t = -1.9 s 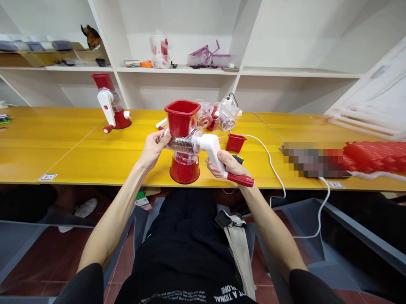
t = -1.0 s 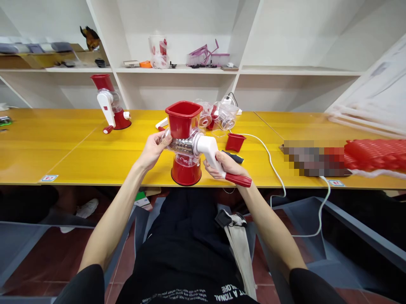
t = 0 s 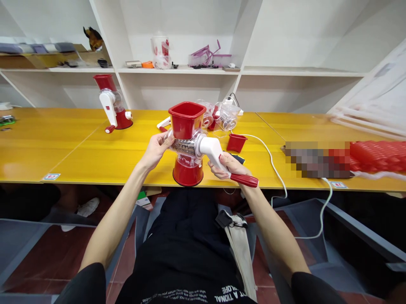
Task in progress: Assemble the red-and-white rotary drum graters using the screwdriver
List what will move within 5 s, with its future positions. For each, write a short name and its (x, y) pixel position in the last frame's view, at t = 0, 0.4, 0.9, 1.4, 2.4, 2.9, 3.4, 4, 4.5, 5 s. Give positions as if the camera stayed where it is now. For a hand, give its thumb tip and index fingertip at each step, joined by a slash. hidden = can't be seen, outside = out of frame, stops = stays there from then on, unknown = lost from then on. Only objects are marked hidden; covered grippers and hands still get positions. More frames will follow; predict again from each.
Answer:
red-and-white rotary grater: (188, 145) (189, 145) (189, 146) (189, 146) (189, 145) (190, 145) (189, 146) (182, 141) (174, 137) (174, 136)
white crank handle with red grip: (219, 160) (227, 159) (227, 159) (227, 161) (218, 160) (219, 160) (219, 160) (207, 157) (188, 158) (195, 155)
left hand: (174, 136)/(181, 138) (177, 136)/(181, 140) (176, 137)/(181, 140) (176, 137)/(181, 141) (177, 138)/(182, 141) (176, 137)/(182, 140) (176, 137)/(181, 142) (175, 140)/(174, 135) (166, 134)/(160, 134) (173, 162)/(160, 151)
right hand: (220, 156)/(210, 163) (231, 159)/(218, 166) (232, 152)/(220, 167) (228, 157)/(218, 167) (222, 155)/(208, 164) (221, 160)/(209, 163) (224, 183)/(229, 178) (210, 178)/(217, 175) (184, 181)/(184, 181) (203, 170)/(199, 170)

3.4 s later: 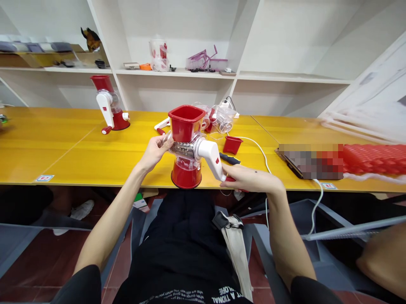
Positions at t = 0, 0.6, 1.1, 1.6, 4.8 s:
red-and-white rotary grater: (187, 148) (179, 143) (171, 139) (130, 102) (130, 102)
white crank handle with red grip: (216, 162) (203, 159) (184, 160) (127, 112) (127, 112)
left hand: (174, 138)/(179, 144) (173, 141)/(172, 137) (164, 136)/(158, 136) (170, 164)/(157, 153) (138, 133)/(131, 135)
right hand: (221, 185)/(225, 179) (207, 180)/(214, 176) (182, 182)/(182, 182) (200, 172)/(196, 171) (173, 187)/(174, 170)

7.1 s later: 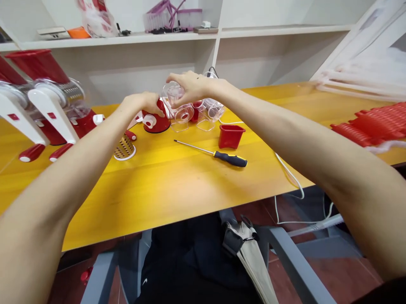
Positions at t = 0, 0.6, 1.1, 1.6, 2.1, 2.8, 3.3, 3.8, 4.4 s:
red grater base with white knob: (156, 118) (168, 137) (156, 162) (149, 159) stops
clear plastic grater housing: (177, 103) (199, 86) (186, 140) (184, 133) (185, 135) (185, 135) (185, 135) (185, 135) (178, 138)
small red plastic pusher cup: (231, 136) (231, 136) (231, 136) (231, 136) (235, 132) (197, 193) (200, 191) (202, 197) (202, 197)
left hand: (167, 111)/(158, 103) (177, 133)/(167, 112) (164, 162)/(152, 144) (182, 159)/(170, 99) (173, 201)/(184, 195) (190, 202)/(188, 170) (189, 201)/(188, 168) (191, 201)/(190, 176) (193, 199)/(192, 182)
right hand: (173, 108)/(166, 85) (183, 90)/(194, 55) (172, 156)/(183, 118) (188, 138)/(194, 101) (235, 139)/(234, 138) (206, 198)/(211, 162) (206, 199)/(209, 161) (217, 211)/(216, 152) (179, 154)/(186, 103)

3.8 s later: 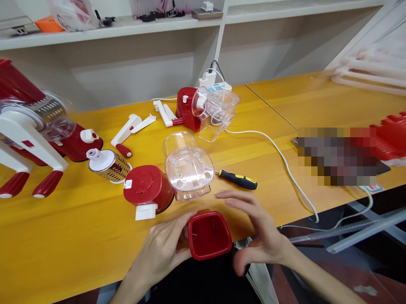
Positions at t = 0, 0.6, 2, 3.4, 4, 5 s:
clear plastic grater housing: (188, 166) (179, 171) (183, 188) (199, 204) (185, 156) (183, 160)
small red plastic pusher cup: (209, 235) (210, 237) (211, 242) (214, 247) (210, 228) (202, 204)
left hand: (198, 245)/(196, 213) (200, 245)/(198, 220) (202, 247)/(194, 226) (200, 248)/(195, 227) (198, 246)/(194, 220) (207, 229)/(190, 208)
right hand: (230, 272)/(228, 200) (183, 202)/(189, 140) (187, 215)/(189, 170) (203, 224)/(194, 217) (183, 182)/(182, 157) (234, 188)/(233, 182)

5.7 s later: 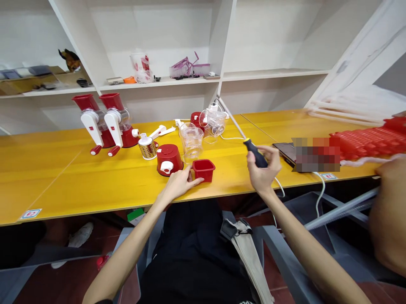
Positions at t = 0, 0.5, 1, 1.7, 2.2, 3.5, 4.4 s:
black-and-yellow screwdriver: (246, 142) hidden hidden (236, 165) (250, 161) (275, 145) (273, 147)
left hand: (203, 179)/(194, 173) (199, 181)/(197, 166) (198, 181)/(199, 166) (199, 182)/(200, 166) (200, 182)/(199, 165) (198, 161)/(193, 153) (193, 159)/(194, 160)

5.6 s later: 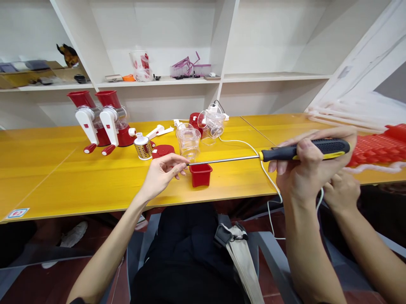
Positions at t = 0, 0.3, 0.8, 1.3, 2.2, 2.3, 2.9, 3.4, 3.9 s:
clear plastic grater housing: (188, 141) (188, 141) (188, 141) (188, 141) (193, 144) (197, 147) (201, 151) (202, 157) (196, 161)
small red plastic pusher cup: (200, 175) (200, 175) (200, 175) (213, 163) (220, 160) stops
black-and-yellow screwdriver: (265, 155) (262, 154) (285, 141) (282, 141) (295, 135) (295, 136) (295, 135) (294, 133) (284, 68)
small screw: (188, 164) (189, 165) (203, 137) (202, 136) (210, 116) (210, 117) (212, 119) (208, 120) (193, 133)
left hand: (188, 165)/(188, 164) (187, 166)/(187, 158) (194, 181)/(186, 173) (211, 172)/(203, 166) (191, 145)/(192, 135) (195, 146)/(195, 136) (200, 150)/(196, 136) (199, 159)/(196, 143) (192, 172)/(186, 144)
right hand: (297, 145)/(316, 143) (293, 141)/(309, 140) (325, 131)/(337, 140) (331, 126)/(332, 140) (347, 131)/(346, 142) (348, 130)/(348, 143) (347, 128)/(345, 144) (352, 124)/(345, 141) outside

